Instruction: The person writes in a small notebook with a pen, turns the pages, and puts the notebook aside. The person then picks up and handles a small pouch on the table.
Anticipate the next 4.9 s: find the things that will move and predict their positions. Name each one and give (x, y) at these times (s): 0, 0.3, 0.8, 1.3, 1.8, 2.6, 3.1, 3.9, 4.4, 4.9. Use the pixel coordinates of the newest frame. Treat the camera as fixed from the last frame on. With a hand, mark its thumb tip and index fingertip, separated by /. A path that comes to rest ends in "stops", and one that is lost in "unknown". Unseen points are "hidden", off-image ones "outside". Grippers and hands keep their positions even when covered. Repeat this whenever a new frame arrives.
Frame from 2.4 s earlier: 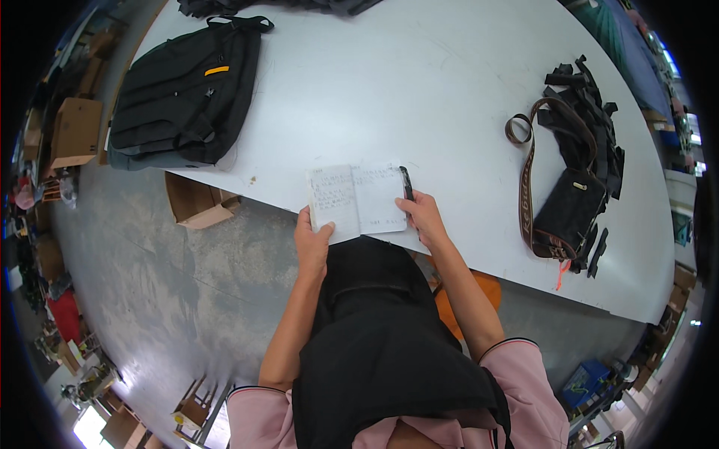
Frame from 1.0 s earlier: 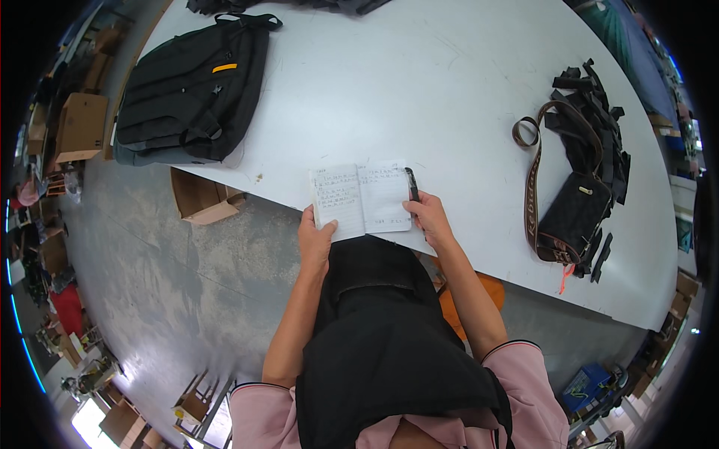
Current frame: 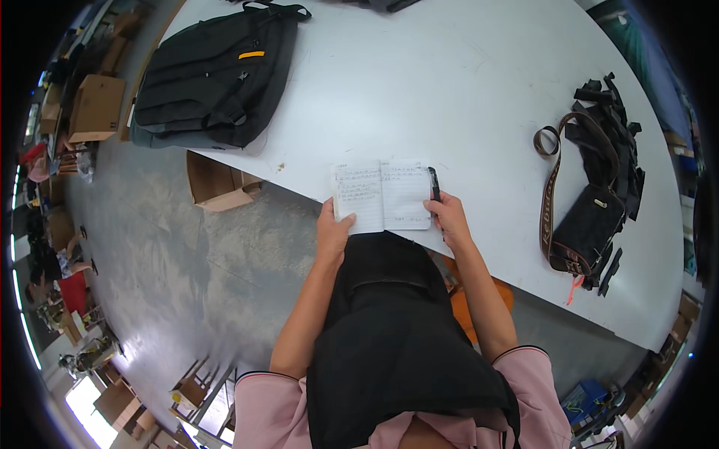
small notebook with green cover: (382, 196) (382, 196) (382, 196) (382, 198) (385, 193) (384, 161) (405, 167) (380, 182) (390, 167) (384, 164)
black and clear pen: (436, 196) (436, 196) (436, 196) (436, 197) (430, 189) (427, 173) (425, 164) (399, 162) (415, 167) (426, 147)
black pen cap: (434, 176) (433, 176) (433, 176) (432, 177) (425, 171) (425, 158) (425, 150) (394, 149) (408, 150) (414, 133)
left hand: (354, 216)/(343, 196) (355, 216)/(343, 196) (353, 217)/(343, 196) (353, 218)/(343, 197) (362, 214)/(345, 194) (383, 190)/(376, 165) (419, 188)/(407, 166) (388, 166)/(379, 158) (406, 186)/(380, 157) (368, 180)/(329, 155)
right hand: (425, 202)/(422, 201) (425, 202)/(422, 201) (425, 201)/(423, 201) (424, 202)/(422, 203) (417, 198)/(416, 194) (391, 163)/(392, 160) (416, 172)/(413, 164) (388, 167)/(385, 169) (400, 178)/(402, 167) (422, 163)/(431, 136)

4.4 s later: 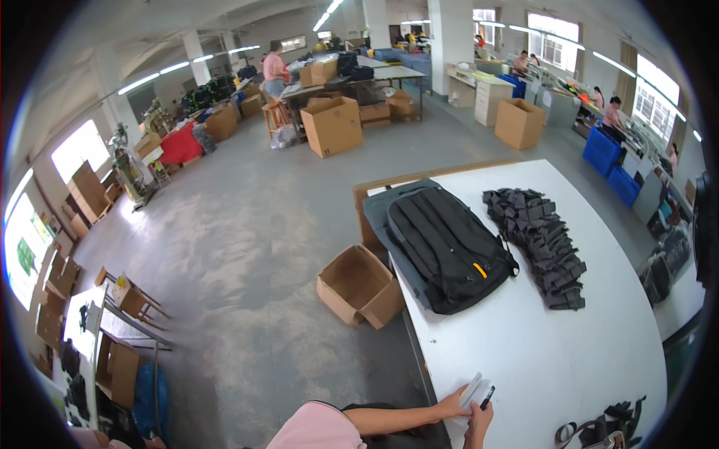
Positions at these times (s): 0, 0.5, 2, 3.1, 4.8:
black and clear pen: (484, 404) (501, 399) (476, 413) (467, 420) (468, 420)
black pen cap: (490, 393) (502, 388) (453, 400) (452, 415) hidden
left hand: (473, 410)/(473, 384) (462, 390)/(460, 362) (460, 399)/(459, 396) (455, 410)/(457, 407) unknown
right hand: (472, 404)/(477, 399) (493, 404)/(510, 393) (485, 401)/(484, 395) (469, 398)/(476, 394) (471, 397)/(475, 395)

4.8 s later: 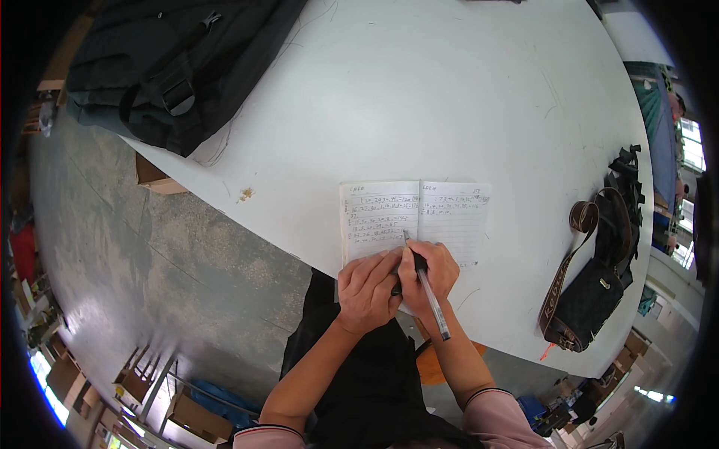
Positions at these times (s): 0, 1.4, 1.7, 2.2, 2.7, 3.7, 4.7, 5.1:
small notebook with green cover: (418, 224) (418, 224) (418, 224) (418, 224) (418, 224) (414, 232) (503, 263) (340, 366)
black and clear pen: (429, 292) (448, 297) (443, 294) (423, 290) (439, 276) (412, 228) hidden hidden
black pen cap: hidden (376, 246) (379, 246) (383, 257) (426, 228) (412, 184) hidden hidden
right hand: (407, 249)/(413, 245) (432, 290)/(430, 276) (426, 289)/(424, 274) (406, 283)/(407, 268) (430, 271)/(433, 251) (457, 231)/(479, 201) (513, 252)/(505, 234) (363, 373)/(360, 350)

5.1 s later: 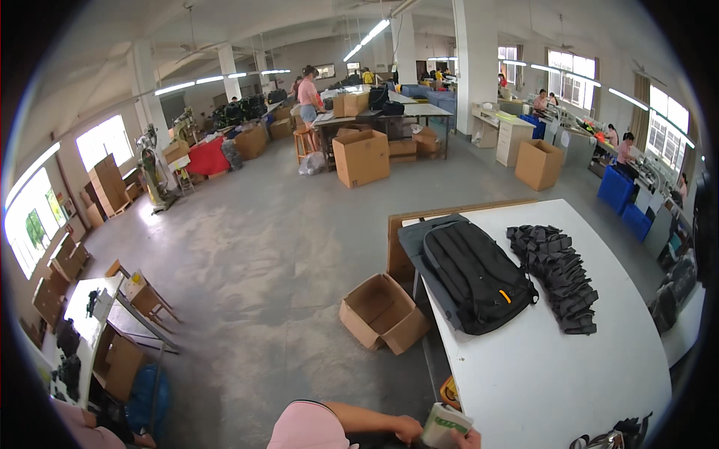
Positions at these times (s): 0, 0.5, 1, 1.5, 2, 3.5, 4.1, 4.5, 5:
small notebook with green cover: (446, 427) outside outside hidden hidden hidden hidden hidden hidden
black shoulder bag with brown strap: outside outside outside outside hidden (588, 421) stops
left hand: (407, 446)/(413, 441) outside outside outside/(370, 446) (356, 438)/(360, 437) (411, 436)/(412, 428) (350, 446)/(348, 444) (404, 423)/(403, 421) (454, 438)/(457, 435)
right hand: (454, 433)/(453, 431) outside outside outside outside (595, 425)/(603, 417) outside outside outside

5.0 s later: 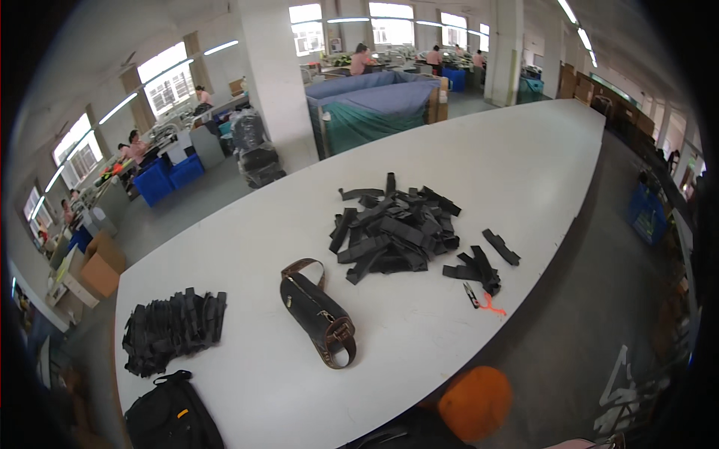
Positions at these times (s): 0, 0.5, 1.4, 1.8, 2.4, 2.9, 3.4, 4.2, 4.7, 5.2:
right hand: (467, 426)/(468, 426) (401, 431)/(398, 427) (365, 448)/outside outside outside outside unknown

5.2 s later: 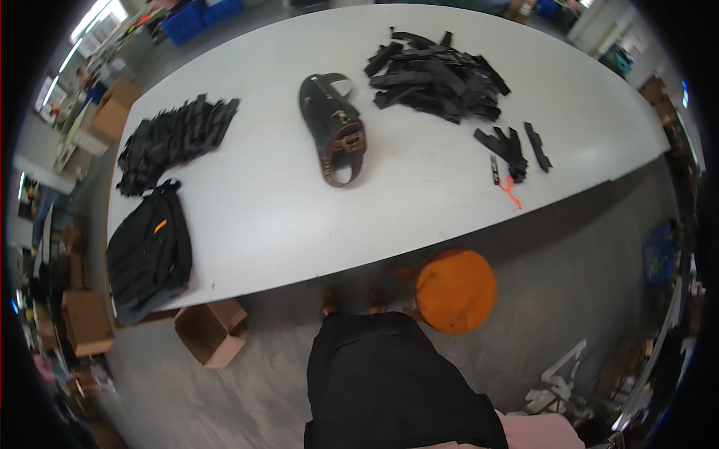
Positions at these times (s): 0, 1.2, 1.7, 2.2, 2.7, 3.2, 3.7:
black waist pouch: hidden (440, 278) (315, 158) (294, 190) (251, 171) (241, 177) (257, 159)
left hand: (312, 413)/(313, 417) (350, 311)/(373, 281) (319, 238)/(308, 233) (283, 208)/(283, 211) (247, 203)/(252, 203) (236, 210)/(247, 211) (255, 190)/(258, 189)
right hand: (453, 396)/(453, 389) (535, 277)/(562, 277) (320, 147)/(336, 135) (222, 153)/(232, 144) (167, 157)/(172, 145) (188, 151)/(196, 145) (226, 148)/(220, 129)

